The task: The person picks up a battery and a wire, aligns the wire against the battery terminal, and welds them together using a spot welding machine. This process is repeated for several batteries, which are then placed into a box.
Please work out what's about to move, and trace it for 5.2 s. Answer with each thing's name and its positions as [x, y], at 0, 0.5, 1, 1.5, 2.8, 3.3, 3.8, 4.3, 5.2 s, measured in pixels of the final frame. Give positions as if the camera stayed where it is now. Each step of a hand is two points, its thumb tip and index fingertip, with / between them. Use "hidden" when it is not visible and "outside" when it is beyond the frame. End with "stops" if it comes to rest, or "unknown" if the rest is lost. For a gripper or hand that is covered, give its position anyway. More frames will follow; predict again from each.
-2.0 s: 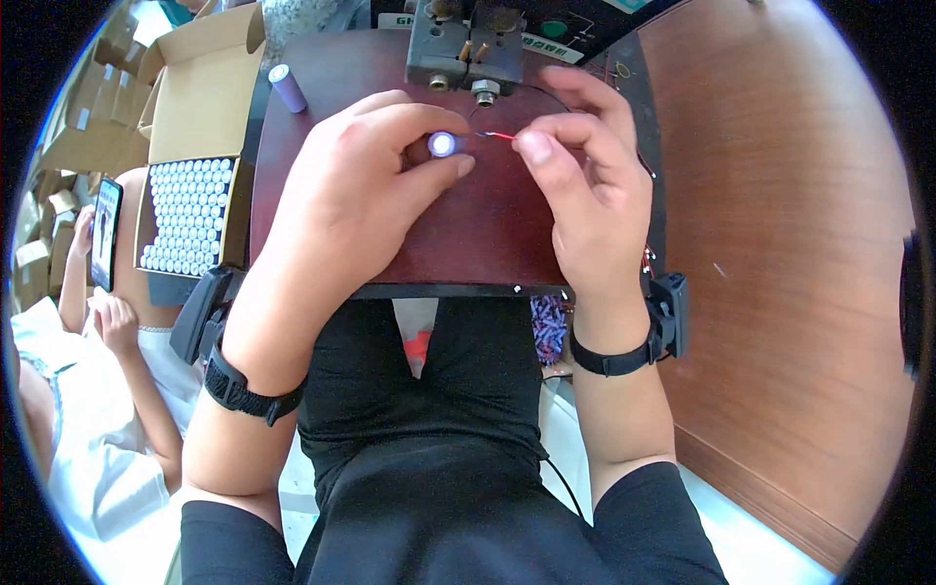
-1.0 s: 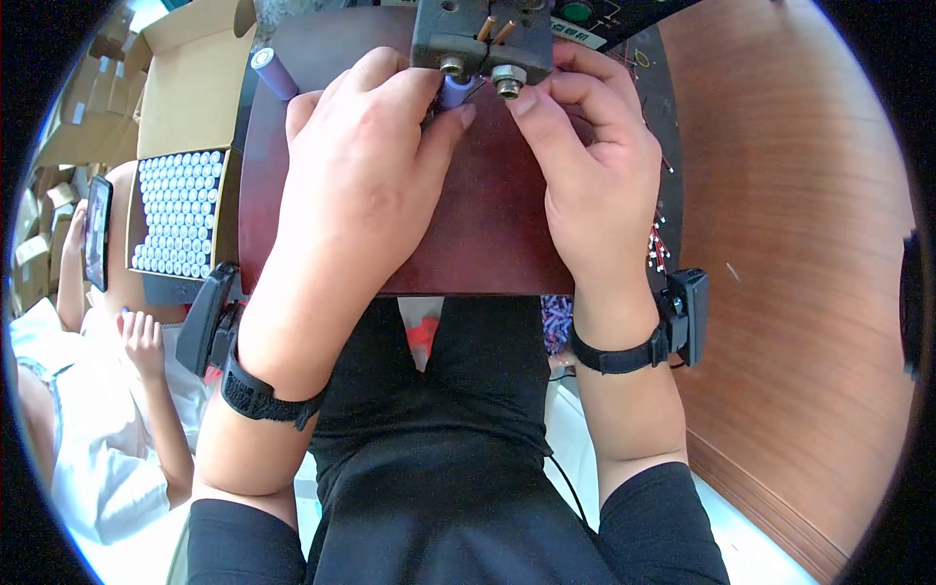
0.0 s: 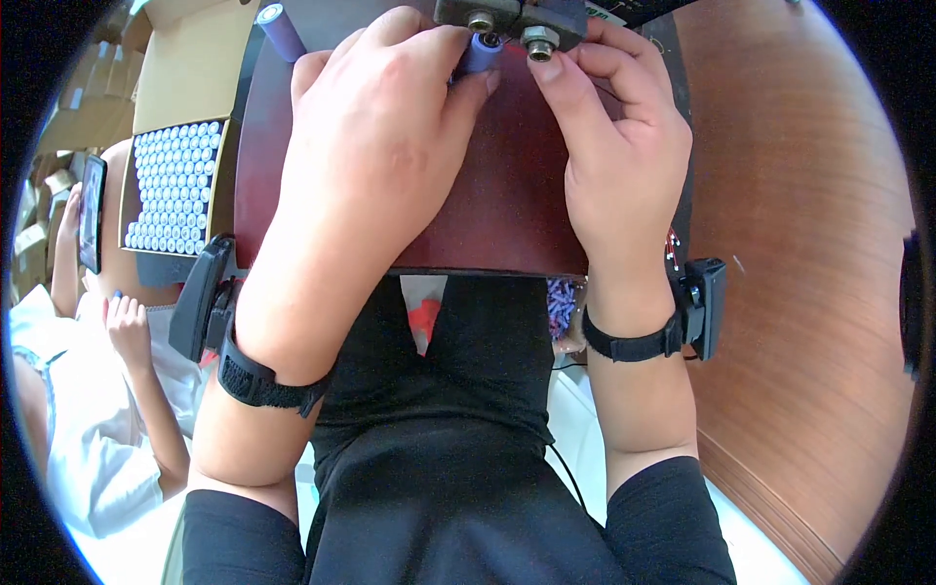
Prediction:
purple cylindrical battery: [481, 53] [489, 75] [627, 354] hidden hidden hidden hidden hidden hidden
purple cylindrical battery: [282, 34] [282, 34] [273, 32] [388, 65] [484, 78] [477, 65] [484, 56] [481, 56] [459, 100]
red and black wire lead: [524, 51] [530, 64] [646, 351] hidden hidden hidden hidden hidden hidden
red and black wire lead: hidden hidden hidden hidden [552, 111] [536, 75] [532, 64] [533, 63] [553, 126]
left hand: [482, 78]/[459, 52] [491, 100]/[468, 67] [293, 41]/[278, 22] [404, 88]/[379, 63] [462, 109]/[463, 62] [482, 90]/[471, 58] [483, 82]/[462, 50] [479, 78]/[465, 49] [453, 132]/[483, 90]
right hand: [540, 63]/[559, 55] [546, 77]/[557, 73] [649, 358]/[657, 352] [647, 181]/[652, 169] [568, 130]/[579, 118] [559, 94]/[567, 84] [557, 76]/[564, 68] [556, 76]/[566, 71] [595, 192]/[577, 164]

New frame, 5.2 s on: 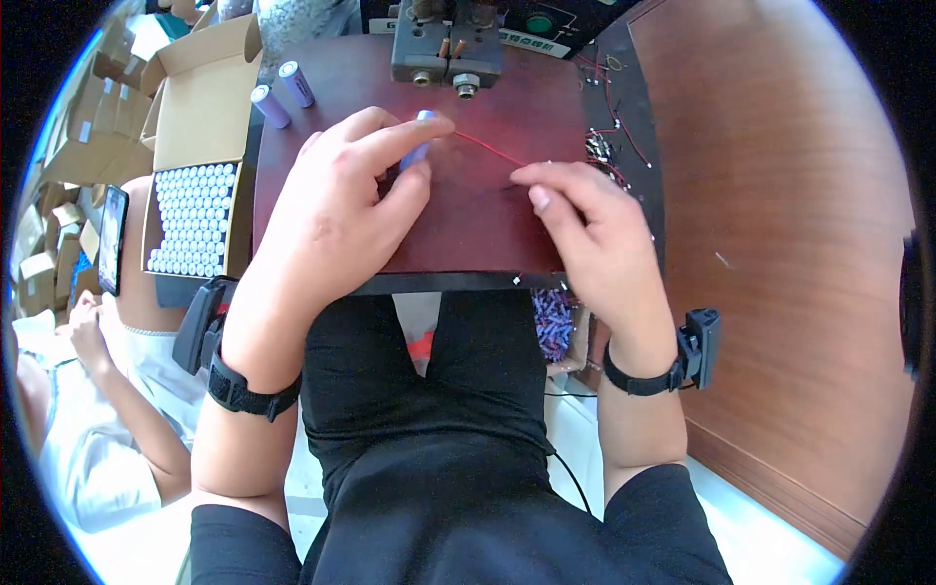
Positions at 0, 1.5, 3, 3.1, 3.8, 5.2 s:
purple cylindrical battery: [417, 140] [434, 102] [441, 113] [442, 120] [431, 97] [435, 95]
red and black wire lead: [494, 151] [496, 134] [488, 127] [488, 129] [493, 127] [500, 137]
left hand: [415, 165]/[437, 129] [443, 126]/[428, 99] [450, 126]/[426, 100] [450, 130]/[426, 103] [436, 117]/[425, 95] [441, 113]/[423, 98]
right hand: [539, 200]/[521, 179] [518, 137]/[524, 131] [514, 136]/[518, 131] [516, 140]/[519, 135] [530, 113]/[529, 102] [538, 102]/[539, 87]

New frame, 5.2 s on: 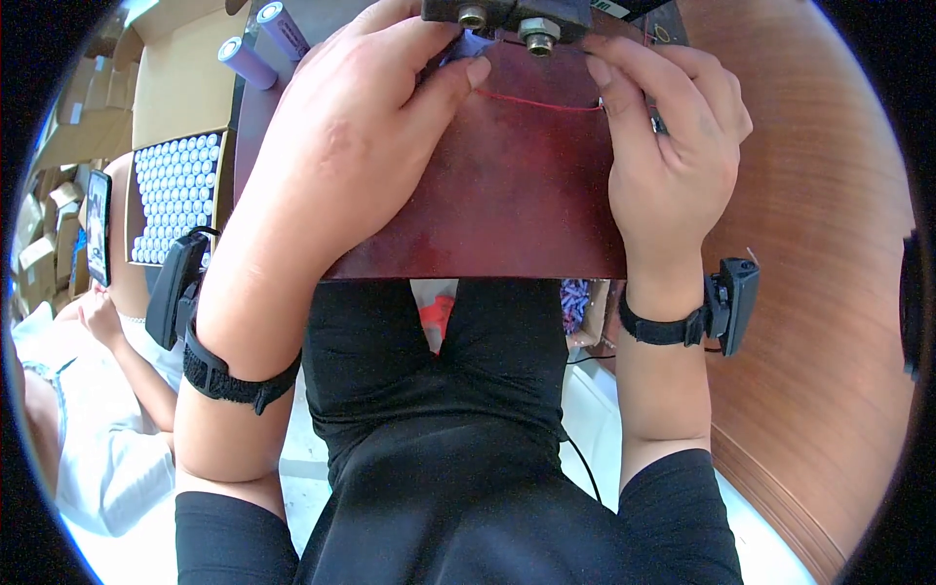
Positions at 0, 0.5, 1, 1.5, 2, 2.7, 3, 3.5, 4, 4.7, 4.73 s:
purple cylindrical battery: [467, 47] [467, 42] [467, 44] [469, 51] [469, 49] [642, 335] hidden hidden hidden hidden hidden
purple cylindrical battery: [249, 64] [249, 64] [249, 64] [249, 64] [249, 64] [249, 64] [221, 57] [358, 124] [391, 126] [419, 130] [419, 122]
red and black wire lead: [548, 105] [549, 104] [550, 104] [547, 107] [547, 105] [685, 353] [641, 353] hidden hidden hidden hidden
left hand: [475, 69]/[449, 49] [471, 69]/[448, 44] [472, 68]/[446, 50] [473, 73]/[451, 49] [473, 72]/[447, 52] [264, 87]/[232, 65] [246, 67]/[229, 53] [380, 139]/[354, 101] [402, 142]/[377, 106] [418, 150]/[395, 113] [426, 149]/[404, 111]
right hand: [598, 67]/[603, 49] [594, 64]/[600, 45] [592, 63]/[596, 43] [593, 68]/[594, 50] [589, 68]/[590, 51] [694, 353]/[701, 352] [664, 344]/[668, 332] [634, 161]/[639, 159] [630, 164]/[637, 157] [741, 205]/[739, 200] [734, 210]/[733, 204]

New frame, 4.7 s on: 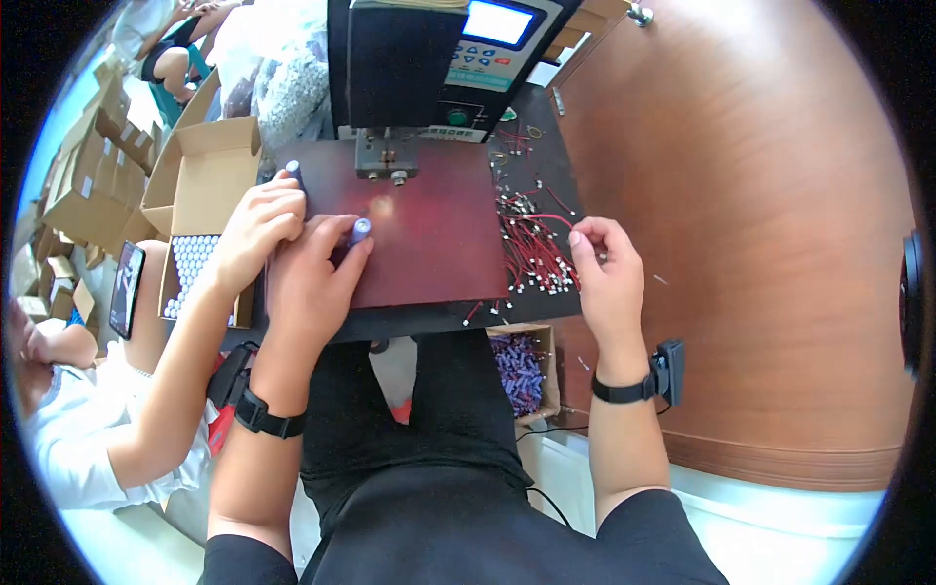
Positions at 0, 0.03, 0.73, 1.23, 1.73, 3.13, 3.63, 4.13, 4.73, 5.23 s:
purple cylindrical battery: [360, 231] [360, 227] [390, 220] [372, 222] [391, 205] [369, 228] [386, 196] [392, 189] stops
red and black wire lead: [556, 219] [546, 220] [459, 209] [453, 206] [440, 215] [449, 207] [441, 204] [440, 201] [437, 205] [441, 211]
left hand: [361, 243]/[348, 223] [365, 242]/[352, 222] [388, 233]/[378, 213] [375, 232]/[370, 205] [398, 216]/[390, 193] [373, 237]/[369, 216] [386, 204]/[376, 182] [392, 202]/[381, 183] stops
right hand: [575, 227]/[575, 226] [566, 232]/[567, 229] [476, 225]/[484, 220] [470, 222]/[478, 214] [455, 235]/[466, 225] [466, 231]/[476, 220] [455, 224]/[464, 215] [455, 221]/[463, 212] [452, 226]/[458, 220] [450, 223]/[456, 216]

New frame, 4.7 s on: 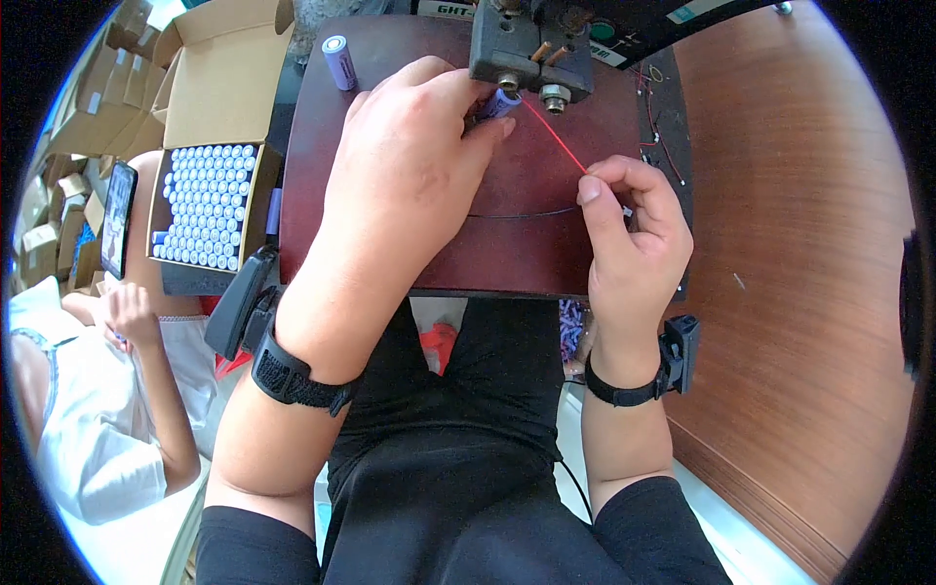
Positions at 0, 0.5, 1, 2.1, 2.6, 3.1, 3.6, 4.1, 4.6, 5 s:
purple cylindrical battery: [500, 104] [494, 102] [495, 111] [516, 109] [484, 85] [485, 81] [485, 82] [485, 79] stops
red and black wire lead: [563, 146] [569, 157] [546, 126] [571, 122] [527, 96] stops
left hand: [500, 124]/[484, 92] [501, 121]/[484, 89] [502, 135]/[471, 102] [522, 141]/[508, 102] [471, 105]/[466, 75] [477, 104]/[469, 74] [476, 106]/[467, 76] [484, 104]/[464, 76] stops
right hand: [580, 183]/[590, 177] [579, 179]/[588, 171] [557, 217]/[562, 161] [595, 136]/[598, 128] [553, 104]/[556, 92] [552, 100]/[556, 88] [548, 98]/[555, 88] [546, 107]/[558, 90] [549, 110]/[558, 92] [553, 96]/[562, 84]

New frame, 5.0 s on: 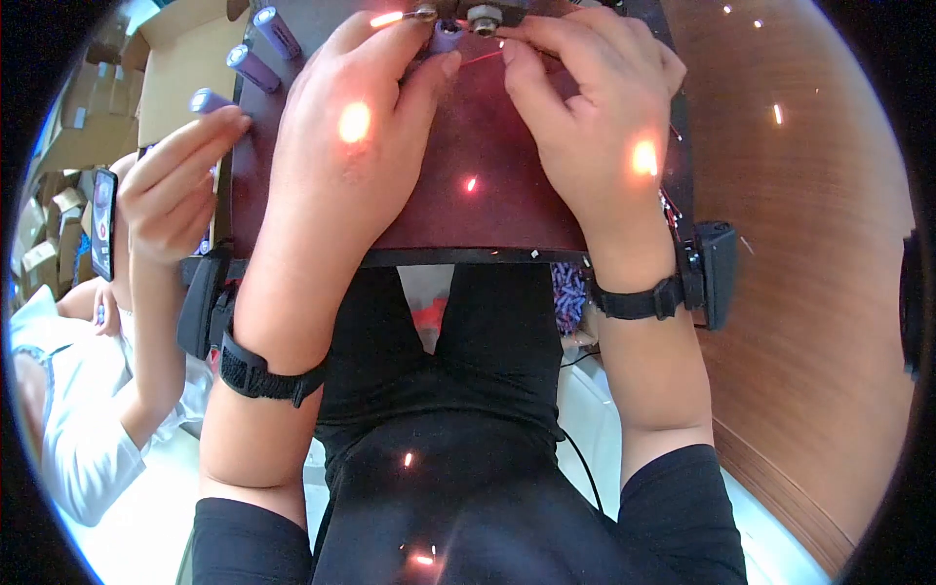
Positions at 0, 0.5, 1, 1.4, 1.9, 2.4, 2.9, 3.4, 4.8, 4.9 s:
purple cylindrical battery: [445, 37] [436, 43] [400, 63] [421, 77] [491, 274] [652, 376] hidden hidden hidden hidden
red and black wire lead: [490, 54] [479, 47] [446, 63] [557, 177] [641, 302] [677, 374] [625, 371] hidden [765, 115] [772, 108]
left hand: [440, 61]/[421, 39] [442, 60]/[420, 38] [421, 78]/[402, 46] [435, 84]/[412, 63] [499, 299]/[483, 251] [351, 409]/[353, 388] [304, 384]/[309, 368] [421, 385]/[429, 379] [374, 429]/[376, 425] [373, 431]/[375, 426]
right hand: [516, 51]/[523, 37] [504, 57]/[508, 49] [483, 61]/[489, 52] [488, 64]/[499, 59] [601, 297]/[617, 303] [675, 378]/[672, 370] [644, 363]/[646, 355] [679, 553]/[663, 551] [785, 132]/[783, 134] [797, 134]/[792, 137]

